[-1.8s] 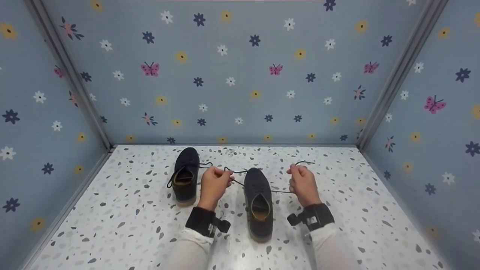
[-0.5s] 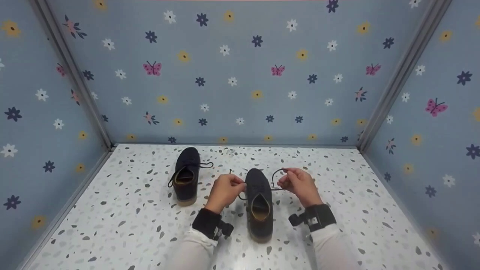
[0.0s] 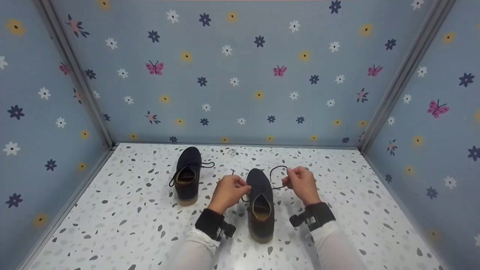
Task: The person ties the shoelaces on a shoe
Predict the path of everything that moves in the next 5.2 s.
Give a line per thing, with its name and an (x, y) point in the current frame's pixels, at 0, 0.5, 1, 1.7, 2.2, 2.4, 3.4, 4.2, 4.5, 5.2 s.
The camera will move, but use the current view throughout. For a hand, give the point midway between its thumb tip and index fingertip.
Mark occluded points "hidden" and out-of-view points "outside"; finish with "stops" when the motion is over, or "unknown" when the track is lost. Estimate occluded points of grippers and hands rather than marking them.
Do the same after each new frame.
left hand: (243, 185) (243, 184) (243, 183) (235, 181) (235, 181) (235, 181) (234, 181) (235, 181) (234, 179) (238, 176)
right hand: (282, 168) (275, 160) (261, 157) (246, 162) (254, 160) (259, 162) (246, 191) (250, 192) (254, 186) (260, 183)

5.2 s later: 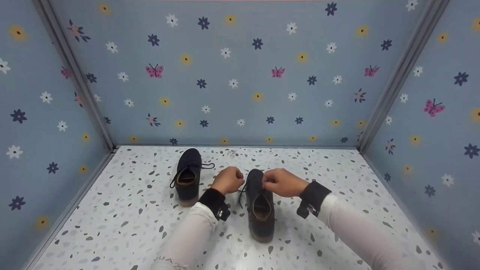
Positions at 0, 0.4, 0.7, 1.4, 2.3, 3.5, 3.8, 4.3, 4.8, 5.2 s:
left hand: (238, 176) (240, 177) (240, 178) (235, 178) (242, 187) (259, 202) (251, 192) (252, 176) (258, 183) (257, 182)
right hand: (260, 183) (257, 184) (259, 183) (261, 179) (261, 176) (261, 174) (260, 175) (263, 174) (261, 172) (259, 170)

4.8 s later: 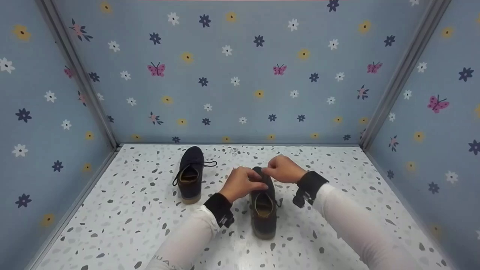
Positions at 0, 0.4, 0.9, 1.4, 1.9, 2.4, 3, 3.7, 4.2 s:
right hand: (263, 169) (261, 168) (265, 160) (272, 166) (261, 190) (263, 188) (263, 185) (262, 183) (259, 182)

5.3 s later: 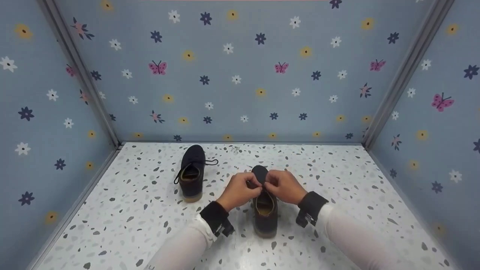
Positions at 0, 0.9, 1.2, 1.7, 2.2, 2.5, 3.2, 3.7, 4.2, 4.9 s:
left hand: (254, 185) (253, 183) (248, 176) (254, 177) (255, 179) (254, 182) (253, 180) (253, 180) (252, 178) (252, 175)
right hand: (261, 181) (261, 181) (261, 181) (261, 181) (260, 180) (259, 180) (263, 178) (265, 189) (264, 190) (267, 179)

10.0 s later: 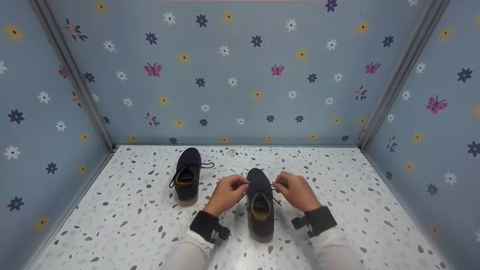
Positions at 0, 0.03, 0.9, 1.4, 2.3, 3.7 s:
left hand: (243, 182) (243, 182) (241, 181) (241, 182) (236, 183) (233, 186)
right hand: (269, 182) (270, 182) (275, 175) (276, 170) (282, 170) (285, 169)

